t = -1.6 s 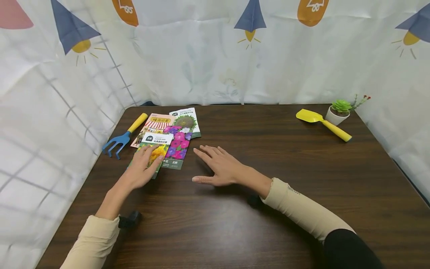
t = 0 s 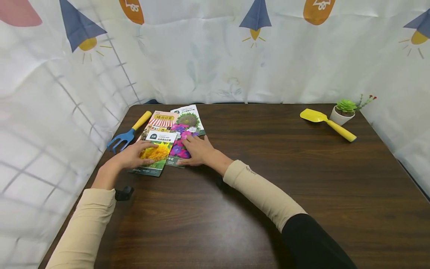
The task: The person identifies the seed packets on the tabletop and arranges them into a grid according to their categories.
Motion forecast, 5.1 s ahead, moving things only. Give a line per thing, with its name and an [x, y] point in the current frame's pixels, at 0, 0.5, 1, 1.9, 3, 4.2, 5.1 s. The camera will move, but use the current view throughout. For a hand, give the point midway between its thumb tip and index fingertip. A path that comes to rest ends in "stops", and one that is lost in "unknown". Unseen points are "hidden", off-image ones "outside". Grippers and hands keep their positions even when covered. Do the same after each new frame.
pink and purple petunia seed packet: [181, 145] [184, 147] [187, 149] [205, 155] [233, 161] [271, 174] [289, 184]
right hand: [170, 152] [177, 154] [183, 158] [204, 164] [233, 169] [275, 181] [290, 191]

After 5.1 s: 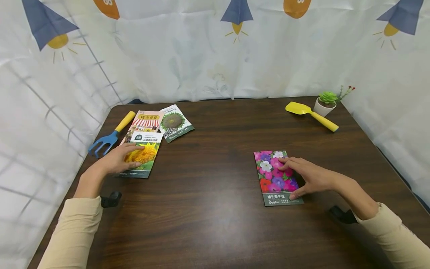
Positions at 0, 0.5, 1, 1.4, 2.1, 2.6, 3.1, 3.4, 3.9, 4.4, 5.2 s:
yellow sunflower seed packet: [140, 154] [140, 154] [141, 154] [141, 154] [154, 163] [165, 171] [179, 179] [188, 183] [201, 187] [210, 191] [218, 190]
left hand: [133, 157] [133, 157] [133, 157] [135, 157] [151, 165] [164, 172] [179, 180] [188, 183] [202, 188] [211, 192] [220, 191]

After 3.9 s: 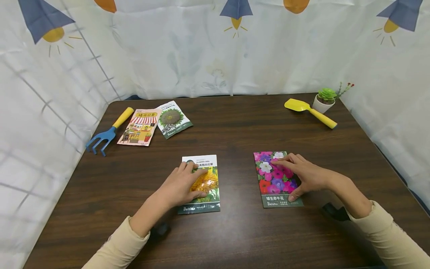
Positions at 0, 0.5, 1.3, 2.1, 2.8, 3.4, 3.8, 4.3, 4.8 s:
yellow sunflower seed packet: [200, 184] [209, 187] [216, 186] stops
left hand: [201, 185] [210, 188] [219, 188] [220, 189] [216, 182] [203, 168] [191, 157] [174, 139] [165, 126]

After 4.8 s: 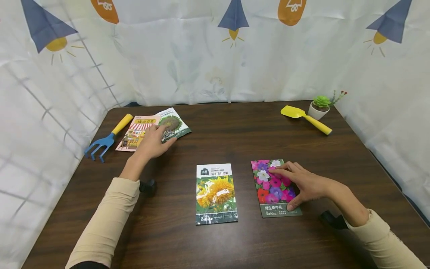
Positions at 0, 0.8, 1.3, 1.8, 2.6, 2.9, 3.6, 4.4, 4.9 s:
white seed packet with green sunflower head: [169, 125] [170, 125] [172, 125] [175, 126] [183, 128] [187, 128] [199, 129] [215, 131] [229, 132]
left hand: [164, 132] [166, 125] [167, 128] [169, 128] [178, 131] [182, 130] [194, 132] [212, 135] [226, 136]

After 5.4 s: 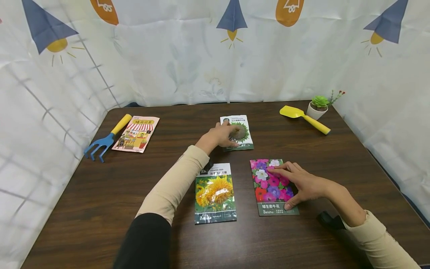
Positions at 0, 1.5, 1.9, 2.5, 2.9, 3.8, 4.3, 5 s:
white seed packet with green sunflower head: [236, 132] [259, 131] stops
left hand: [234, 136] [255, 134] stops

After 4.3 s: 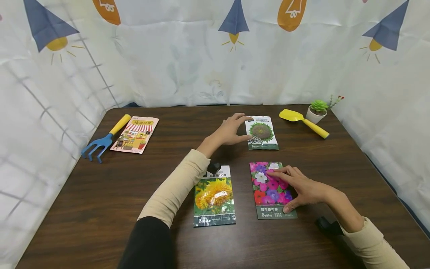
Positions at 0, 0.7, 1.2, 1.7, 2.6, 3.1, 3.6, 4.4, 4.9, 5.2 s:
pink seed packet with striped market stall: [135, 134] [135, 134] [135, 134] [135, 134] [135, 134] [135, 134] [136, 134] [137, 135] [141, 136] [145, 137]
left hand: [246, 127] [236, 128] [220, 133] [202, 135] [169, 132] [151, 132] [132, 134] [132, 139] [136, 138] [137, 140]

